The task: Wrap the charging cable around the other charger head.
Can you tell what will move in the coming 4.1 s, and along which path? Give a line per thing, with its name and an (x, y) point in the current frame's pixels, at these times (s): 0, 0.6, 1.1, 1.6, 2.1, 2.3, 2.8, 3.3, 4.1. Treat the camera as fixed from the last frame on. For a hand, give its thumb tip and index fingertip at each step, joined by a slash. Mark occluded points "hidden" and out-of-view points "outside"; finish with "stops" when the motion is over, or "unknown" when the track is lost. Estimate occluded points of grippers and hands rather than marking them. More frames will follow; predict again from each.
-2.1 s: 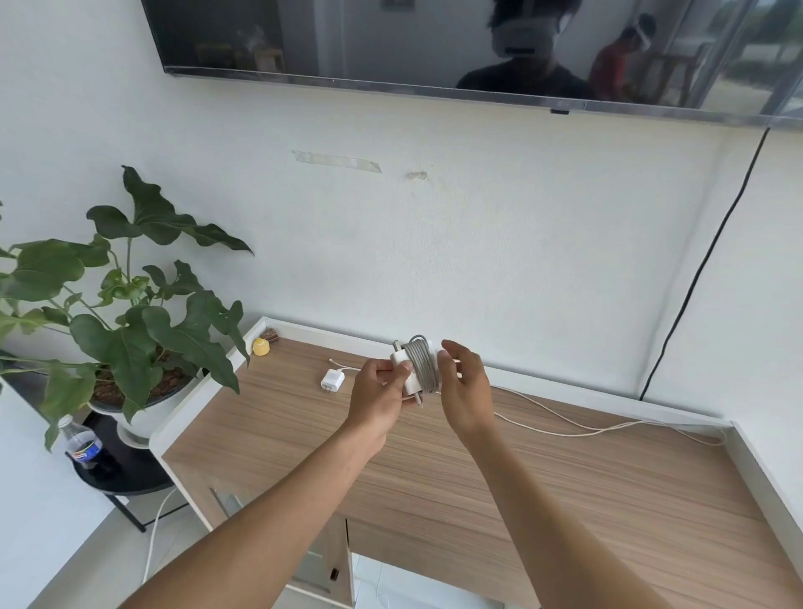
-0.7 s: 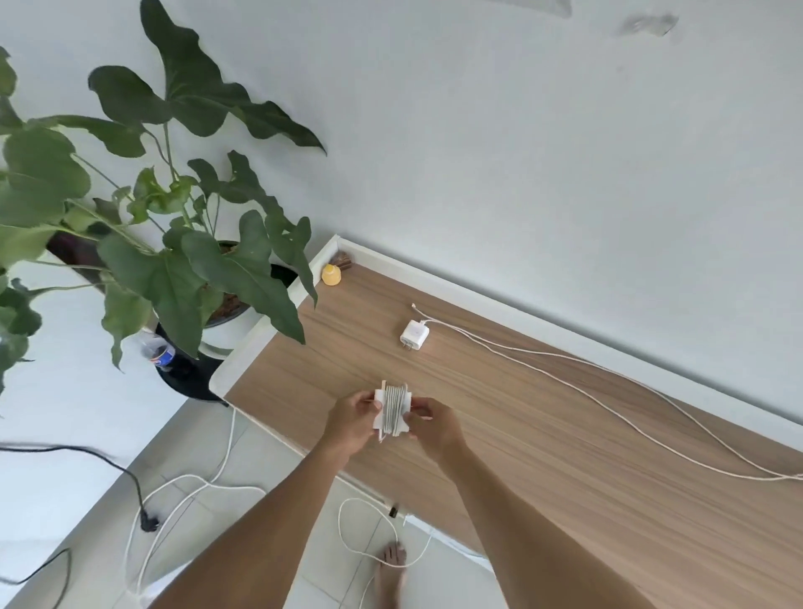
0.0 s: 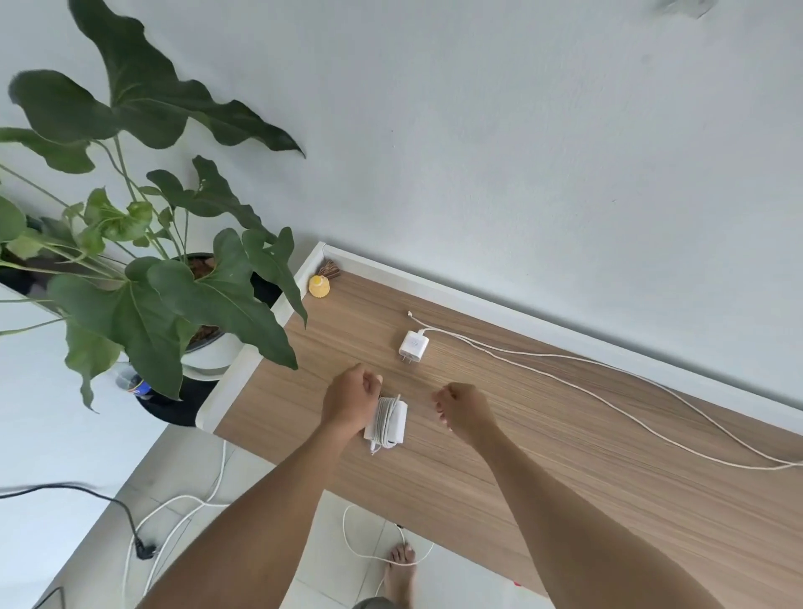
small white charger with cable: (413, 345) (419, 345) (527, 348) outside outside outside outside outside outside
left hand: (376, 377)/(375, 387) (432, 353)/(409, 340) (530, 369)/(539, 341) outside outside outside outside outside outside
right hand: (443, 397)/(432, 409) (490, 374)/(483, 384) (565, 370)/(559, 354) outside outside outside outside outside outside

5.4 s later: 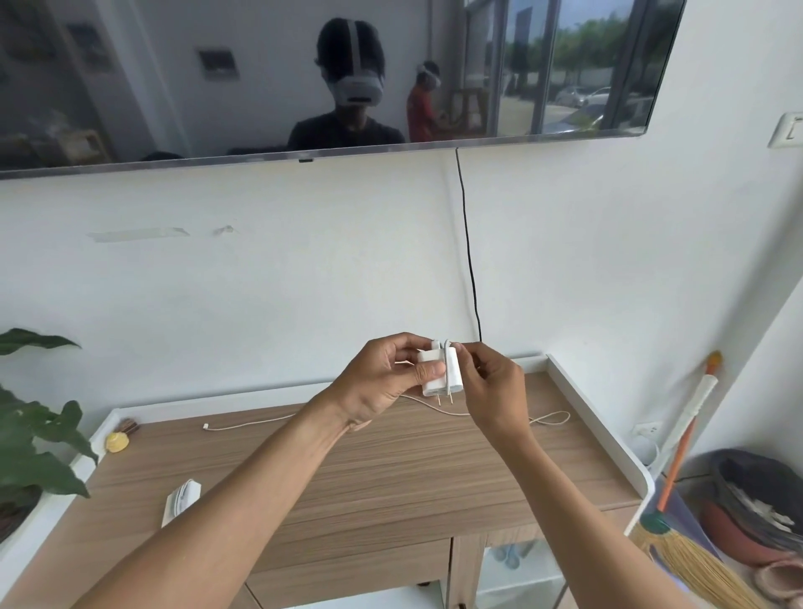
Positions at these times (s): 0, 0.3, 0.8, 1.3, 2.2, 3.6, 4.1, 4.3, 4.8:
small white charger with cable: (439, 370) (430, 364) (411, 371) (414, 368) (395, 346) (404, 354) (404, 366) (410, 365) (401, 359)
left hand: (440, 369)/(439, 354) (431, 363)/(430, 348) (418, 371)/(412, 355) (405, 353)/(425, 344) (392, 344)/(388, 329) (421, 362)/(412, 344) (417, 380)/(412, 347) (416, 384)/(422, 347) (406, 379)/(409, 325)
right hand: (454, 346)/(444, 358) (435, 378)/(440, 405) (422, 387)/(436, 406) (425, 324)/(420, 336) (407, 381)/(404, 402) (429, 349)/(437, 373) (428, 373)/(435, 390) (436, 346)/(425, 354) (410, 331)/(411, 340)

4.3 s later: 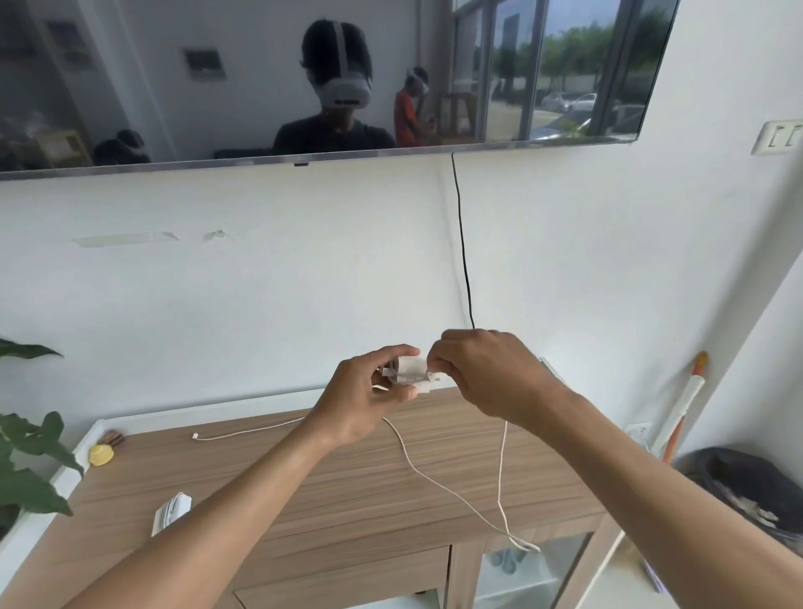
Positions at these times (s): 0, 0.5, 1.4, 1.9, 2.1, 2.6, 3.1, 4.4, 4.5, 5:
small white charger with cable: (413, 373) (405, 368) (390, 357) (384, 362) (397, 378) (385, 357) (374, 362) (385, 381) (387, 383) (379, 371)
left hand: (418, 393)/(424, 355) (411, 388)/(412, 333) (391, 366)/(396, 332) (390, 371)/(396, 341) (400, 390)/(409, 359) (377, 374)/(389, 332) (379, 372)/(380, 339) (378, 397)/(395, 348) (382, 397)/(399, 356) (378, 382)/(381, 344)
right hand: (439, 354)/(428, 362) (413, 339)/(415, 348) (400, 368)/(397, 385) (416, 367)/(424, 384) (424, 335)/(423, 349) (398, 350)/(402, 384) (390, 396)/(394, 426) (388, 344)/(387, 360) (390, 348)/(385, 367) (393, 398)/(391, 427)

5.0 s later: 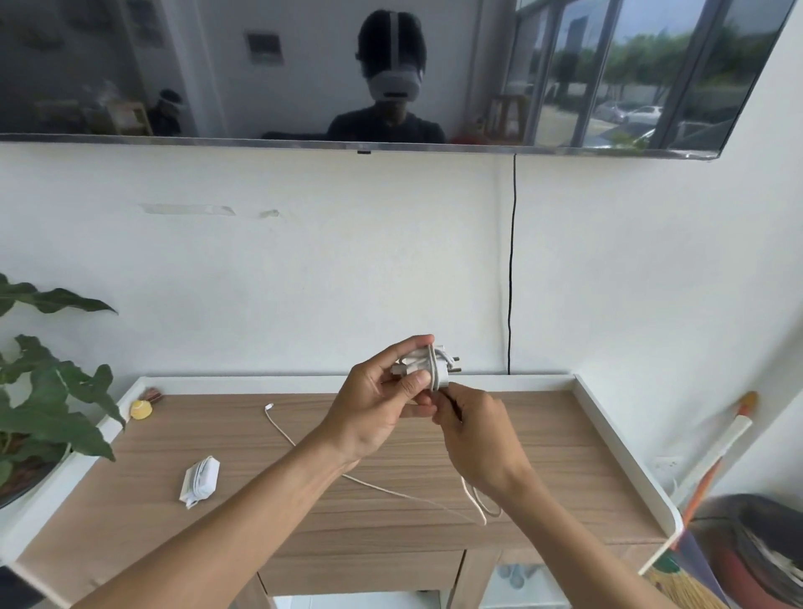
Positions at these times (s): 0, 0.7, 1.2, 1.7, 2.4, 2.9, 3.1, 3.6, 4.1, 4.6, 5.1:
small white charger with cable: (429, 367) (420, 384) (416, 345) (416, 316) (407, 222) (418, 290) (424, 295) (425, 311) (434, 299) (440, 325) (451, 309)
left hand: (428, 377)/(435, 340) (420, 390)/(438, 359) (411, 354)/(428, 319) (399, 316)/(425, 279) (402, 213)/(411, 191) (421, 292)/(419, 267) (426, 301)/(420, 281) (429, 308)/(420, 298) (445, 312)/(437, 282) (435, 339)/(447, 300) (438, 318)/(452, 287)
right hand: (439, 396)/(436, 425) (446, 371)/(453, 386) (440, 312)/(432, 318) (481, 308)/(470, 329) (437, 303)/(421, 303) (470, 380)/(465, 368) (478, 361)/(475, 354) (489, 395)/(475, 390) (456, 319)/(451, 324) (462, 280)/(460, 293) (454, 318)/(441, 343)

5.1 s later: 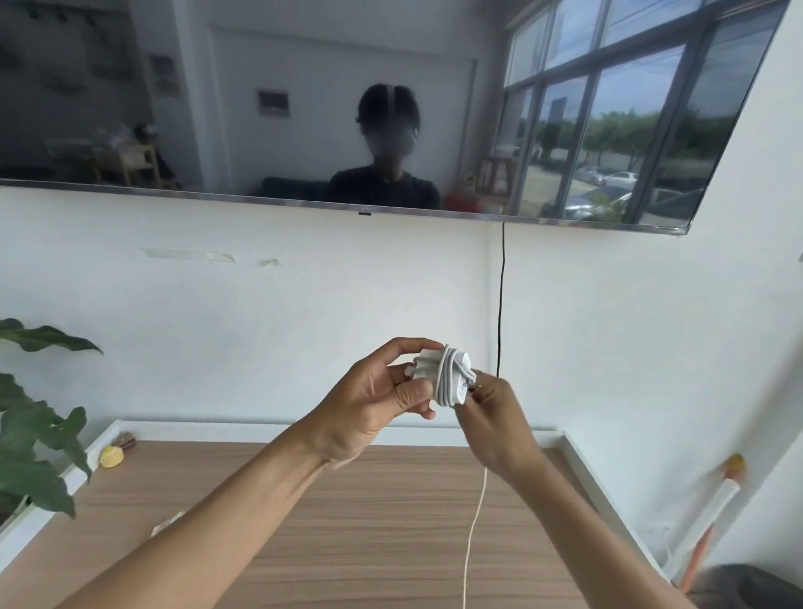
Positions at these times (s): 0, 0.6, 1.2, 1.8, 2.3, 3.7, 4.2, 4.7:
small white charger with cable: (443, 375) (445, 371) (453, 407) (453, 388) (459, 417) (489, 370) (504, 386) (495, 345)
left hand: (431, 385)/(445, 353) (448, 387)/(442, 352) (445, 426)/(456, 384) (448, 402)/(448, 369) (455, 436)/(459, 396) (485, 385)/(493, 354) (496, 398)/(509, 365) (488, 365)/(490, 325)
right hand: (445, 382)/(433, 410) (447, 400)/(448, 415) (468, 365)/(463, 381) (446, 415)/(452, 457) (496, 398)/(483, 418) (513, 380)/(509, 398) (520, 350)/(520, 361) (499, 354)/(504, 373)

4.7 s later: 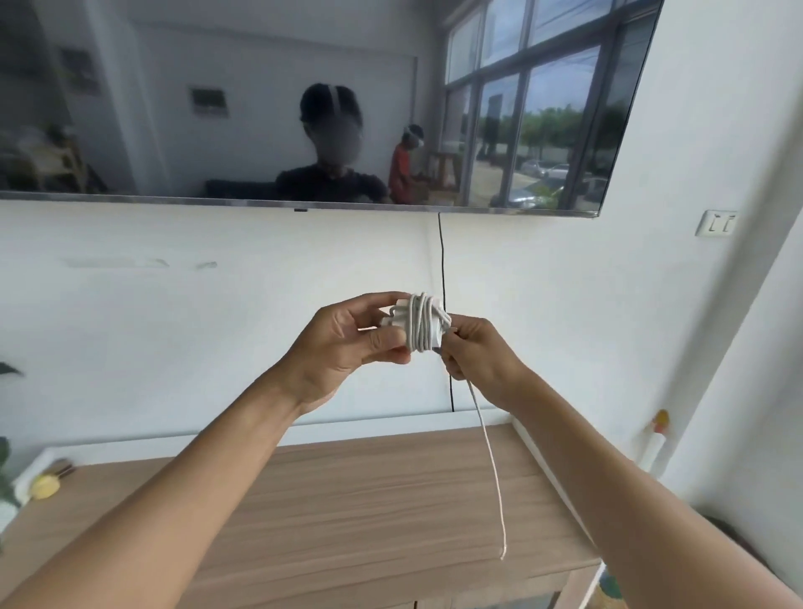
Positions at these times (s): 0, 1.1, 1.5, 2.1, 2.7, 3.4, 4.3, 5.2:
small white charger with cable: (419, 323) (392, 380) (404, 361) (368, 370) (378, 399) (383, 368) (348, 393) (351, 385)
left hand: (409, 340)/(413, 304) (386, 401)/(396, 362) (390, 386)/(396, 344) (366, 391)/(359, 355) (364, 410)/(376, 373) (373, 379)/(370, 358) (349, 412)/(349, 368) (365, 421)/(357, 349)
right hand: (426, 332)/(429, 348) (398, 341)/(403, 353) (414, 344)/(400, 356) (377, 390)/(379, 405) (392, 355)/(393, 368) (391, 402)/(376, 413) (378, 445)/(349, 421) (384, 381)/(377, 382)

